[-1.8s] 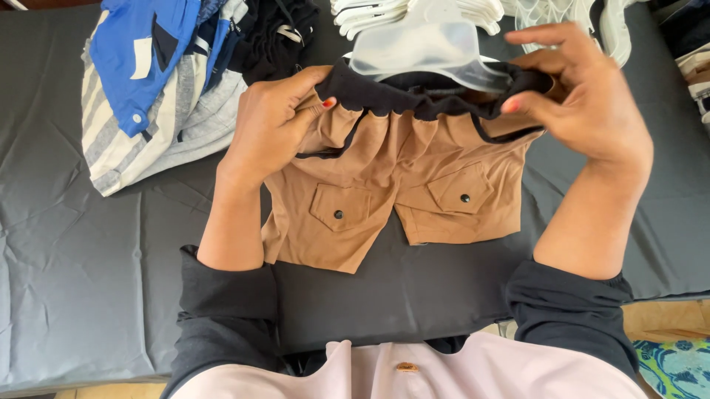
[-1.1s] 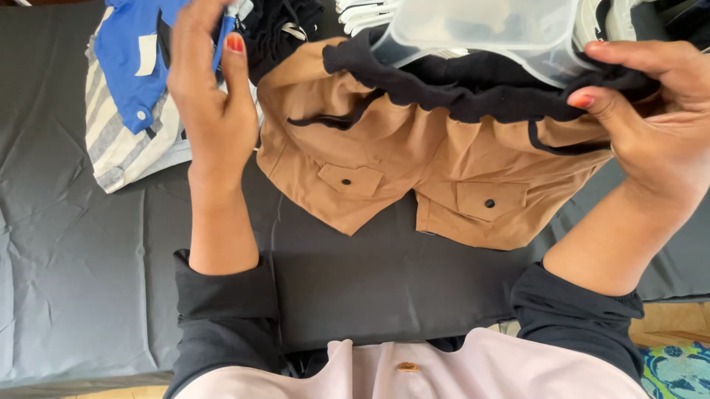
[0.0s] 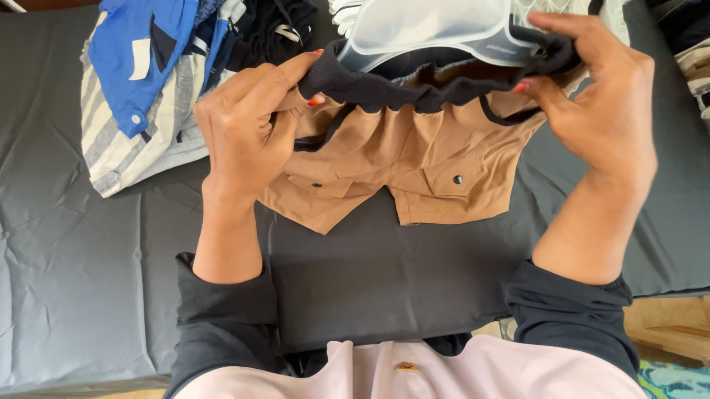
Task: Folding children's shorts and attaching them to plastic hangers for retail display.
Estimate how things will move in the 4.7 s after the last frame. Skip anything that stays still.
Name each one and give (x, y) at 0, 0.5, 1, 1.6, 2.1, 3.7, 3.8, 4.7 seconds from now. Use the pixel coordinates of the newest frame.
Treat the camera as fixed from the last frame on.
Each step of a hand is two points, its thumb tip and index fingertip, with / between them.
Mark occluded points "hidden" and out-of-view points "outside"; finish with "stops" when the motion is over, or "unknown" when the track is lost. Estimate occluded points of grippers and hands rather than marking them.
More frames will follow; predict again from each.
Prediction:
tan shorts with black waistband on a clear hanger: (408, 142) (432, 132) (435, 131) (473, 115) (507, 72) outside outside outside
left hand: (266, 108)/(312, 55) (249, 59)/(272, 17) (319, 88)/(324, 84) (345, 140)/(339, 80) (291, 90)/(297, 92) (481, 184)/(472, 186) (499, 190)/(474, 188) (602, 201)/(603, 201)
right hand: (523, 69)/(537, 28) (572, 66)/(606, 48) (533, 77)/(576, 36) (603, 39)/(676, 11) outside unknown

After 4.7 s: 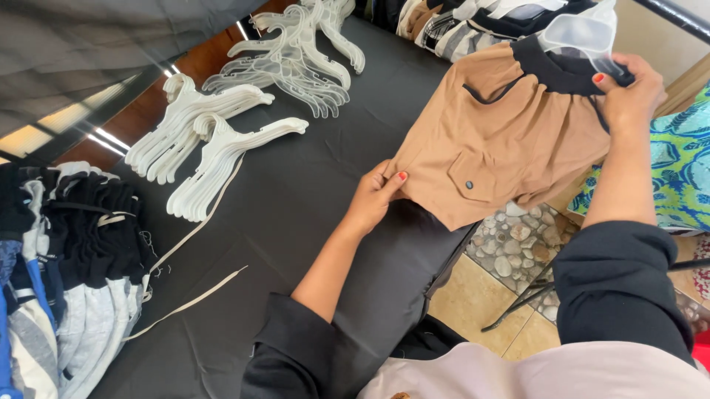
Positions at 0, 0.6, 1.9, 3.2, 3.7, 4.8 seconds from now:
tan shorts with black waistband on a clear hanger: (516, 133) (497, 133) (567, 62) (560, 165) (407, 258) (300, 215)
left hand: (405, 174)/(408, 172) (416, 178)/(412, 178) (411, 185)/(420, 182) (411, 174)/(431, 177) (361, 168)/(393, 163) (203, 161)/(239, 175)
right hand: (597, 78)/(605, 57) (549, 76)/(585, 55) (554, 76)/(561, 79) (705, 74)/(697, 83) (257, 159)/(282, 168) (411, 177)/(407, 179)

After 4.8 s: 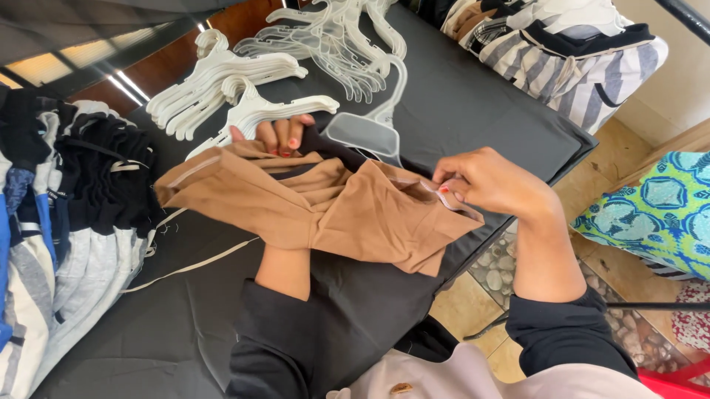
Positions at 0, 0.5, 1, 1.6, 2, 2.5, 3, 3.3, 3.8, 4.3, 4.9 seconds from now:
tan shorts with black waistband on a clear hanger: (327, 205) (321, 215) (370, 175) (506, 148) (544, 131) (527, 147) (555, 130) (566, 119) (562, 102) (574, 90) (578, 89)
left hand: (237, 133)/(272, 154) (214, 133)/(264, 163) (249, 122)/(309, 122) (408, 174)/(413, 155) (472, 180)/(478, 157) (460, 197)/(468, 182) (443, 186)/(428, 157) (440, 187)/(440, 169) (438, 190)/(445, 180) stops
right hand: (444, 185)/(439, 186) (374, 190)/(385, 119) (480, 102)/(507, 48) (563, 103)/(587, 82) (610, 87)/(635, 59) (571, 136)/(573, 102) (492, 176)/(501, 155) (557, 156)/(559, 139) (557, 114)/(565, 101) (532, 97)/(542, 96) (499, 63)/(505, 48)

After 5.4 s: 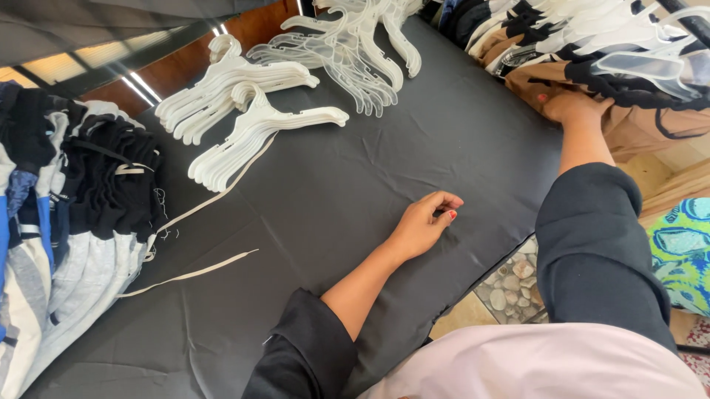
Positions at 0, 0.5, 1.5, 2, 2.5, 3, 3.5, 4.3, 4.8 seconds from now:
tan shorts with black waistband on a clear hanger: (621, 116) (634, 139) (634, 88) (598, 55) (583, 43) (583, 55) (410, 91) stops
left hand: (449, 214)/(461, 206) (451, 216)/(464, 209) (455, 215)/(466, 211) (454, 210)/(465, 207) (457, 214)/(467, 212) (452, 212)/(463, 210) (439, 230)/(453, 231) (226, 236)/(232, 228) (10, 300)/outside
right hand: (540, 91)/(557, 85) (594, 92)/(585, 89) (588, 45)/(633, 15) (568, 15)/outside (550, 18)/outside (546, 18)/outside (455, 87)/(507, 46) (284, 226)/(262, 187) (272, 234)/(260, 219)

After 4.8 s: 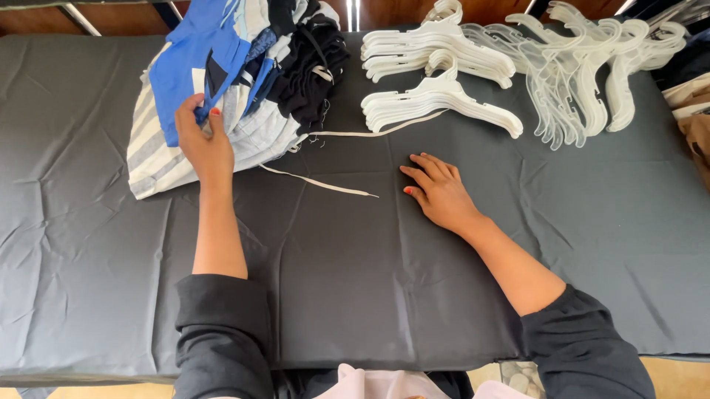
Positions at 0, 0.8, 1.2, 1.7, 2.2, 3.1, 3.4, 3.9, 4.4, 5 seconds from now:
blue shorts with light grey waistband: (200, 69) (226, 76) (373, 185) (433, 204) (421, 219) stops
left hand: (214, 112)/(202, 98) (260, 117)/(265, 117) (305, 137)/(316, 114) (332, 151)/(334, 142) (411, 231)/(411, 190) (359, 276)/(367, 242) (421, 235)/(430, 185) (397, 231)/(407, 202) (470, 371)/(500, 334) (506, 282)/(514, 239)
right hand: (405, 189)/(402, 170) (404, 188)/(402, 169) (418, 177)/(437, 157) (495, 149)/(485, 136) (430, 191)/(439, 149) (461, 182)/(451, 159) (461, 185)/(450, 161) (458, 187)/(450, 163) (457, 190)/(451, 165) (483, 167)/(481, 147)

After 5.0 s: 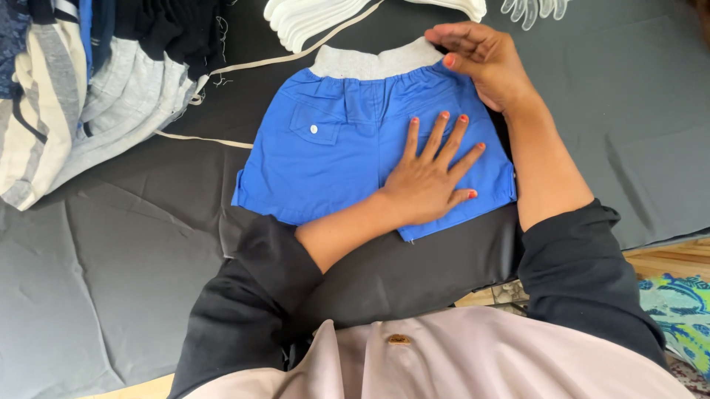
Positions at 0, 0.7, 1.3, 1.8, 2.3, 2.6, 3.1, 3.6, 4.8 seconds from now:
blue shorts with light grey waistband: (377, 142) (372, 144) (365, 148) (323, 149) (312, 160) (340, 159) (369, 161) (369, 161) (374, 167)
left hand: (476, 194)/(483, 144) (499, 194)/(519, 178) (481, 164)/(510, 143) (249, 192)/(265, 169) (261, 150)/(244, 139) (314, 135)/(301, 126) (318, 157)/(298, 142) (406, 205)/(416, 163) (373, 141)/(357, 108)
right hand: (440, 60)/(435, 32) (449, 55)/(442, 33) (469, 39)/(452, 27) (460, 41)/(446, 30) (430, 69)/(423, 58) (430, 66)/(423, 57) (421, 75)/(420, 46) (387, 125)/(388, 63) (388, 114)/(381, 93)

